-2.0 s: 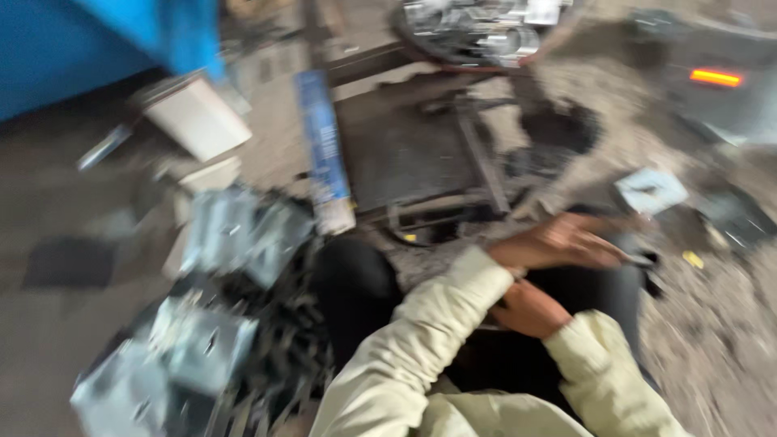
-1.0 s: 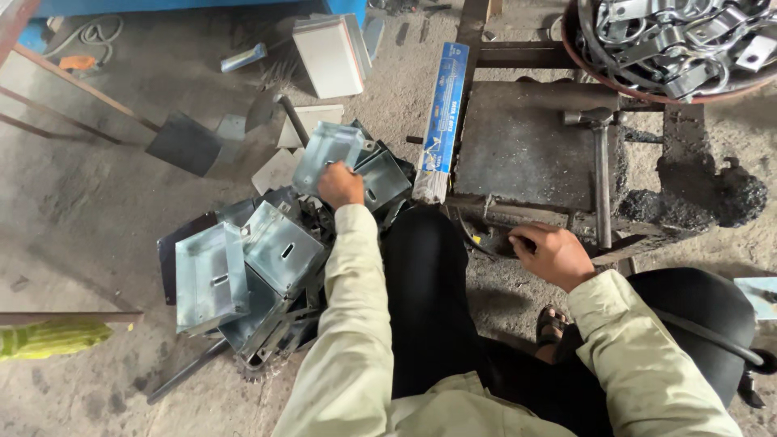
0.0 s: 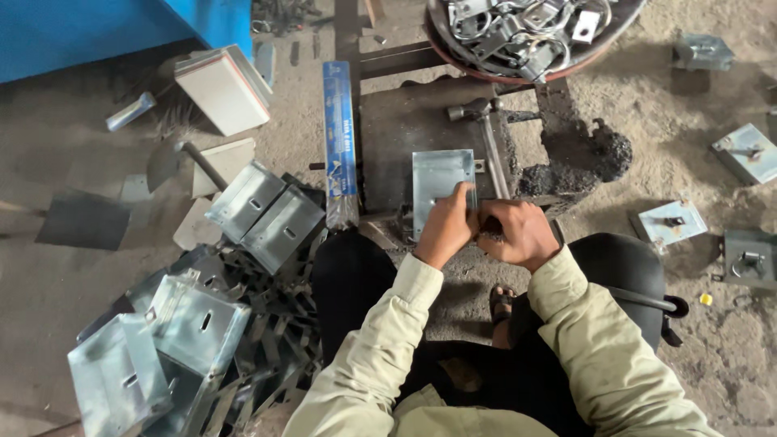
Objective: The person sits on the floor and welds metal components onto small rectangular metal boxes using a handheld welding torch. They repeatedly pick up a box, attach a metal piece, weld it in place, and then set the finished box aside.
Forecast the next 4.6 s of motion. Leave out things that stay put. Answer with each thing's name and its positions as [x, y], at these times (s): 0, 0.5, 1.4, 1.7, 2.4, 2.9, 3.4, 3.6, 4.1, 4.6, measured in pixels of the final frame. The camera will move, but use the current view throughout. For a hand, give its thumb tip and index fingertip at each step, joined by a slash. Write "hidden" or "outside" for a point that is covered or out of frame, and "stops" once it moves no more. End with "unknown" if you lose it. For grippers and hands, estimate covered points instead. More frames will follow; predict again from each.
slotted galvanized metal box: [442, 188] [453, 230] [438, 206] [438, 206] [438, 206] [439, 193] [430, 169] [407, 144] [413, 137] [415, 155]
steel ring latch: hidden hidden [417, 172] [416, 181] [419, 177] [440, 209] [430, 173] [419, 162] [413, 129] [416, 148]
steel hammer: [493, 152] [493, 152] [493, 152] [493, 152] [493, 152] [493, 152] [499, 173] [501, 189] [498, 165] [484, 154]
left hand: [475, 205]/[472, 178] [508, 80]/[511, 19] [415, 165]/[428, 162] [421, 193]/[421, 182] [421, 190]/[415, 186] [451, 245]/[448, 233] [439, 188]/[430, 194] [388, 130]/[391, 156] [401, 177]/[405, 184] [417, 142]/[411, 128]
right hand: [483, 239]/[483, 217] [463, 272]/[473, 256] [556, 158]/[573, 148] [567, 158]/[579, 149] [441, 186]/[441, 174] [484, 163]/[485, 158] [506, 218]/[523, 216] [500, 229]/[516, 220] [503, 201]/[513, 169] [577, 191]/[582, 176]

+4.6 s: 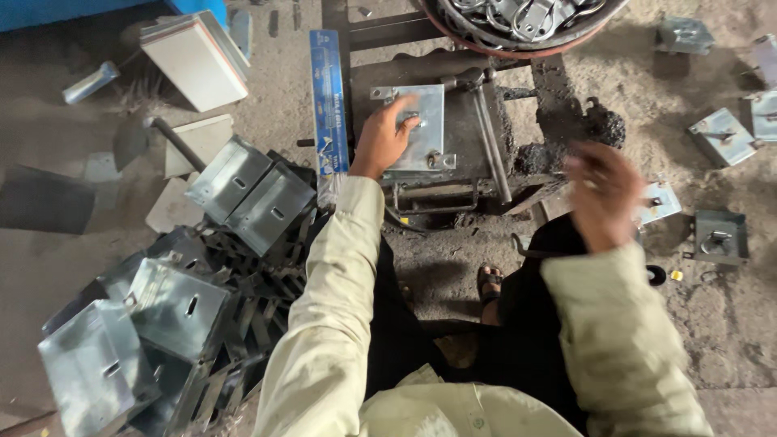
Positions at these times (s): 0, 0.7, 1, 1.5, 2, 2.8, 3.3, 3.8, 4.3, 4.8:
black welding electrode holder: [656, 277] [663, 288] [713, 186] [465, 169] [450, 161] [449, 164] [448, 165] [448, 167] [454, 161] [446, 167]
small metal pin: hidden hidden [414, 112] [408, 124] stops
left hand: [417, 113]/[411, 97] [419, 113]/[415, 106] stops
right hand: [578, 167]/[584, 152] [675, 287]/[648, 281] [742, 215]/[721, 189] [458, 183]/[481, 152] [430, 189]/[467, 159] [429, 192]/[466, 163] [427, 193]/[464, 163] [428, 194]/[464, 163] [435, 192]/[468, 165] [428, 193]/[463, 162]

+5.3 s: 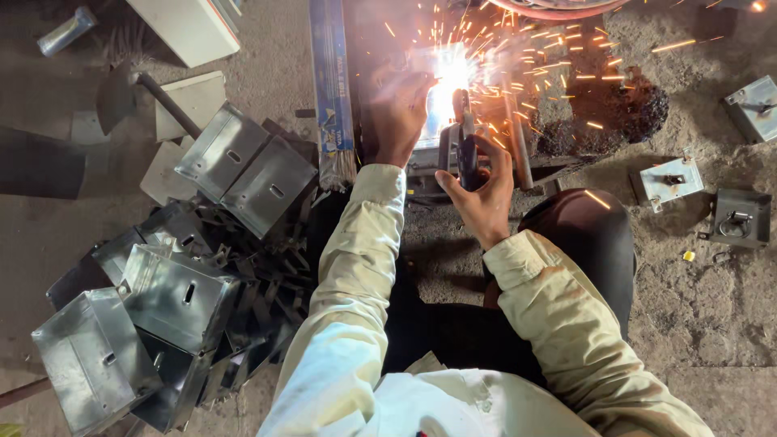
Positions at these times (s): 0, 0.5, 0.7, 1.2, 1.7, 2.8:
left hand: [427, 83]/[426, 76] [432, 84]/[431, 79] [432, 84]/[431, 80] [426, 86]/[427, 77] [424, 89]/[424, 80] [401, 96]/[398, 98]

